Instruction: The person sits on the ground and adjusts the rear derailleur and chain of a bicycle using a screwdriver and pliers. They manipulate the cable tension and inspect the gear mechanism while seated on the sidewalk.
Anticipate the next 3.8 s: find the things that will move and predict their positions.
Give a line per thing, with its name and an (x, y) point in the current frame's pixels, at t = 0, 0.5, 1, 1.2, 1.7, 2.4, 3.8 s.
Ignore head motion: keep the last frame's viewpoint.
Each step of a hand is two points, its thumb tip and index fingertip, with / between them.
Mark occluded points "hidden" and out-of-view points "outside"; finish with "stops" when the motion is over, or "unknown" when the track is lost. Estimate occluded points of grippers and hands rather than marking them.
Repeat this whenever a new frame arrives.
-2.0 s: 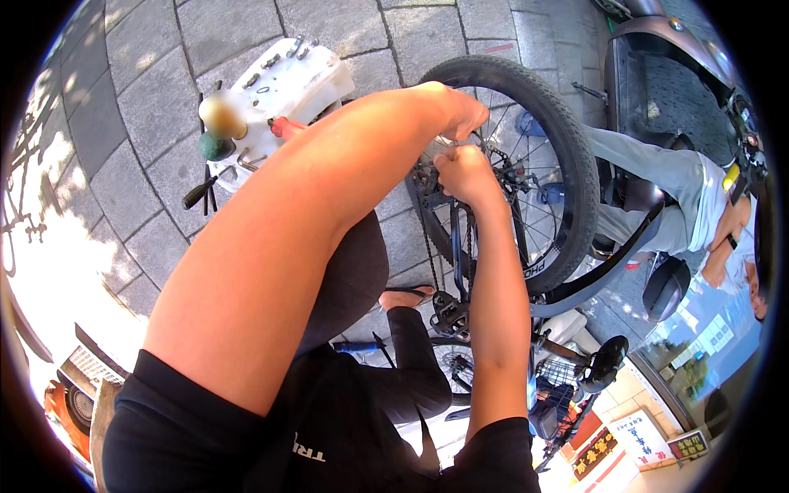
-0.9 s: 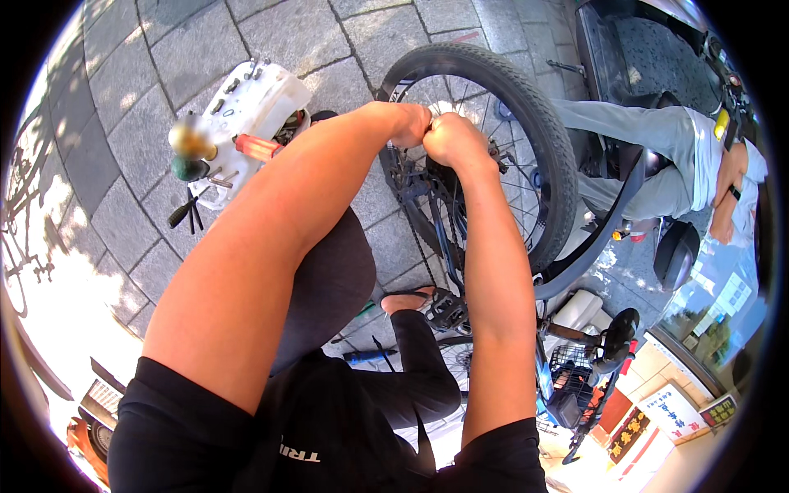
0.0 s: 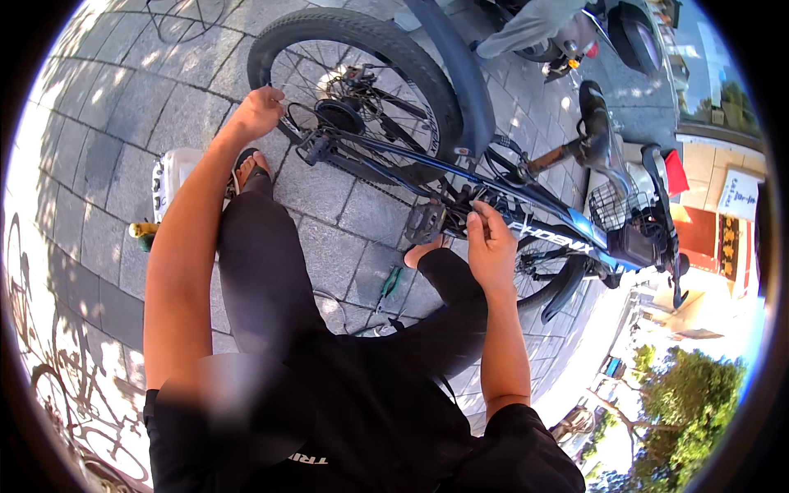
white plastic tool caddy with tools: (175, 185) (175, 185) (175, 185) (175, 185) (179, 200) (122, 174) (120, 180)
left hand: (277, 107)/(278, 94) (252, 83)/(248, 68) (132, 277)/(137, 273) (130, 162)/(139, 165) (158, 172)/(147, 178) (96, 124)/(89, 135) outside
right hand: (472, 215)/(475, 205) (426, 254)/(423, 251) (396, 268)/(392, 268) (397, 278)/(394, 280) (389, 284)/(387, 286) (403, 301)/(402, 292) (411, 413)/(406, 408)

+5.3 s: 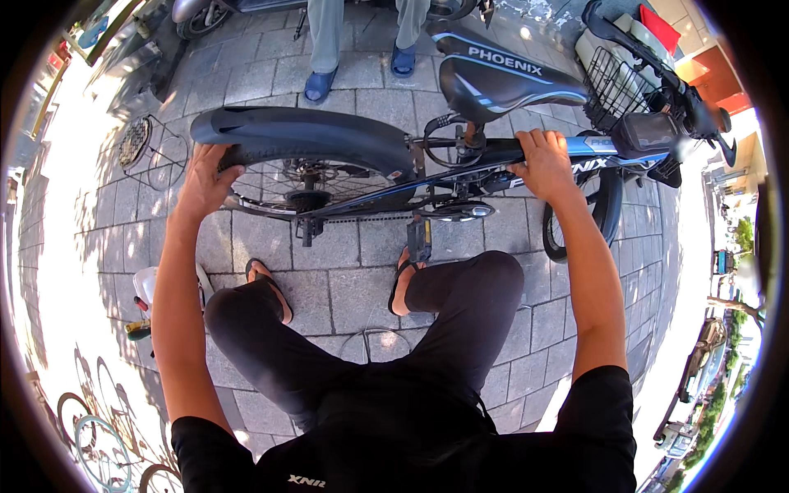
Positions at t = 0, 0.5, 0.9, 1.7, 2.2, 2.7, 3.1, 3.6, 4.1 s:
left hand: (237, 169)/(235, 138) (287, 168)/(275, 136) (304, 161)/(288, 125) (206, 230)/(186, 208) (249, 198)/(255, 185) (201, 223)/(211, 212) (270, 241)/(278, 241) (318, 241)/(322, 238) (338, 225)/(340, 224)
right hand: (515, 164)/(522, 136) (535, 140)/(534, 110) (525, 158)/(537, 133) (378, 387)/(386, 386) (302, 380)/(314, 383) (339, 331)/(344, 338) (372, 330)/(377, 332) (409, 289)/(408, 288) (386, 314)/(393, 308)

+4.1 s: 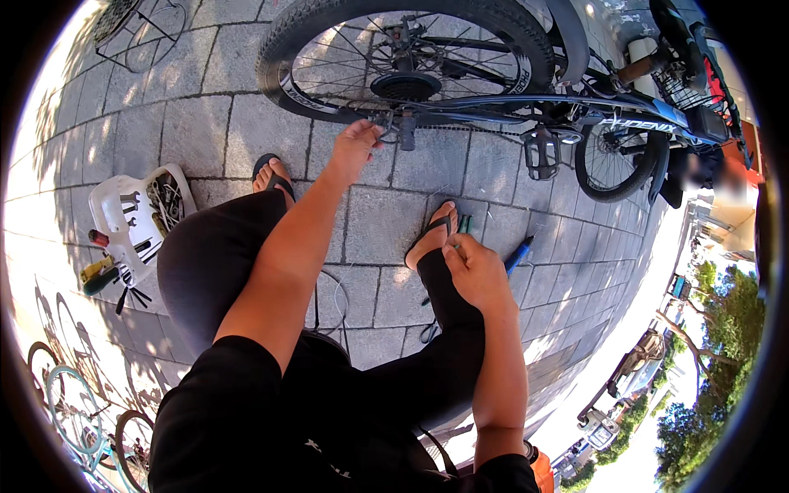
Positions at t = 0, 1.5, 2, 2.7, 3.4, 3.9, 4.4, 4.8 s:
green-handled pliers: (464, 227) (464, 227) (464, 227) (464, 227) (464, 227) (462, 238) (474, 244) (562, 292)
left hand: (380, 128)/(380, 128) (390, 137)/(394, 135) (398, 146)/(401, 134) (348, 159)/(350, 158) (140, 140)/(162, 108) (248, 146)/(245, 100) (400, 253)/(412, 216) (394, 305)/(403, 286)
right hand: (450, 250)/(455, 243) (416, 250)/(422, 238) (417, 236)/(424, 228) (405, 253)/(415, 248) (502, 271)/(494, 269) (444, 260)/(452, 261) (463, 257)/(460, 260) (603, 291)/(596, 278)

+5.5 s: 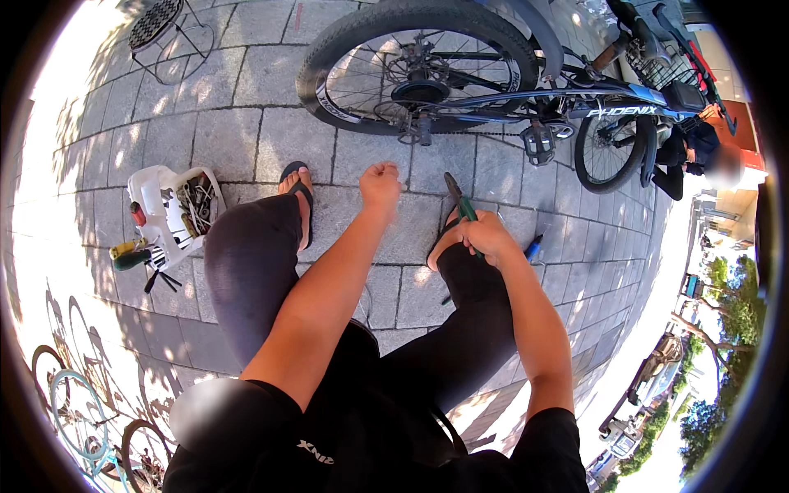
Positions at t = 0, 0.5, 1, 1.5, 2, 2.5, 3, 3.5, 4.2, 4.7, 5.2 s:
green-handled pliers: (464, 210) (447, 199) (438, 189) (436, 185) (431, 172) (445, 175) (456, 167) (433, 210) hidden hidden (404, 220)
left hand: (393, 164)/(395, 165) (404, 138)/(412, 145) (412, 141)/(419, 145) (413, 140)/(421, 143) (406, 144)/(418, 146) (402, 143)/(414, 145) (399, 139)/(410, 143) (414, 138)/(425, 144) (409, 136)/(416, 135) (414, 138)/(421, 139) (384, 144)/(390, 144)
right hand: (460, 224)/(462, 231) (463, 230)/(462, 229) (458, 217)/(458, 218) (459, 213)/(452, 203) (439, 200)/(440, 189) (464, 198)/(457, 179) (466, 180)/(458, 164) (438, 218)/(432, 203) (425, 227)/(423, 218) (425, 235)/(426, 229) (434, 225)/(432, 220)

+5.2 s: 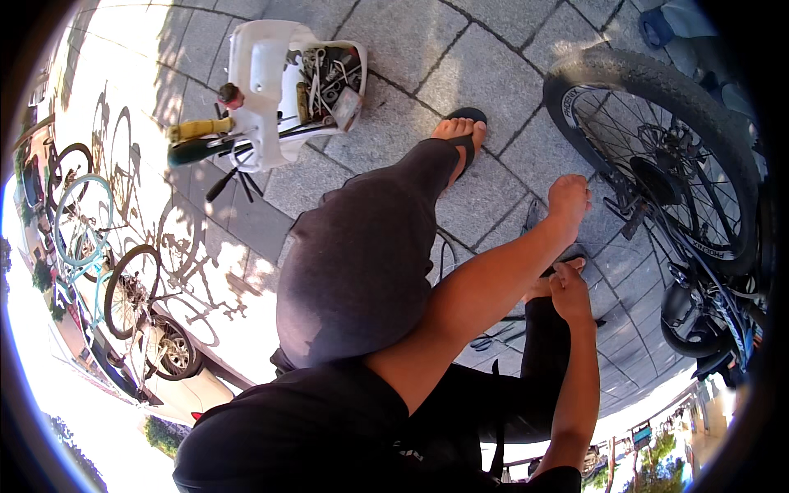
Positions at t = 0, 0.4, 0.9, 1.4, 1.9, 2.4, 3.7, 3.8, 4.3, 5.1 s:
black T-handle socket wrench: (247, 181) (247, 181) (247, 181) (264, 129) (208, 160) (149, 216) hidden hidden (559, 277) (541, 200)
left hand: (583, 178)/(587, 181) (653, 343)/(667, 311) (189, 206)/(202, 194) (252, 126)/(267, 130) (180, 157)/(191, 151) (114, 215)/(128, 208) (65, 403)/(70, 401) outside (496, 342)/(512, 331) (576, 201)/(578, 193)
right hand: (556, 277)/(556, 267) (569, 300)/(571, 289) (561, 291)/(560, 283) (556, 298)/(557, 291) (545, 308)/(550, 299) (540, 307)/(544, 297) (545, 326)/(544, 312) (537, 372)/(522, 349) (563, 282)/(554, 270) (522, 203)/(533, 194)

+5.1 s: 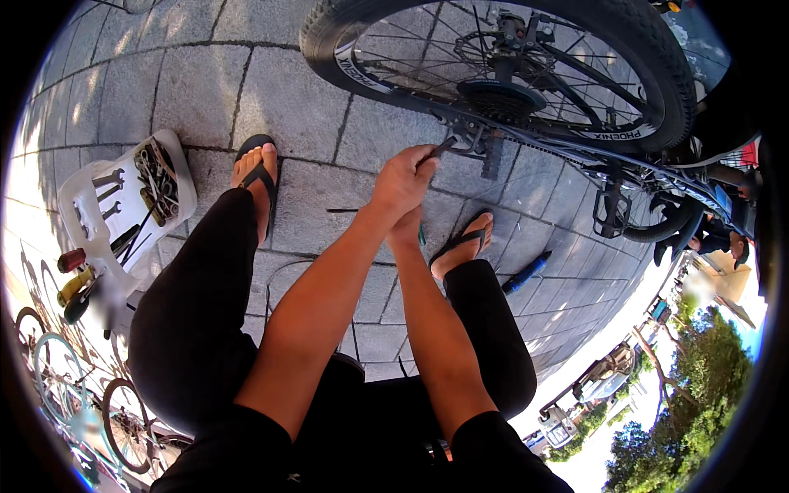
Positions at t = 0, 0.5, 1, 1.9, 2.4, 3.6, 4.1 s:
right hand: (382, 193)/(391, 178) (394, 190)/(394, 178) (403, 192)/(400, 182) (396, 205)/(408, 191) (392, 197)/(400, 188) stops

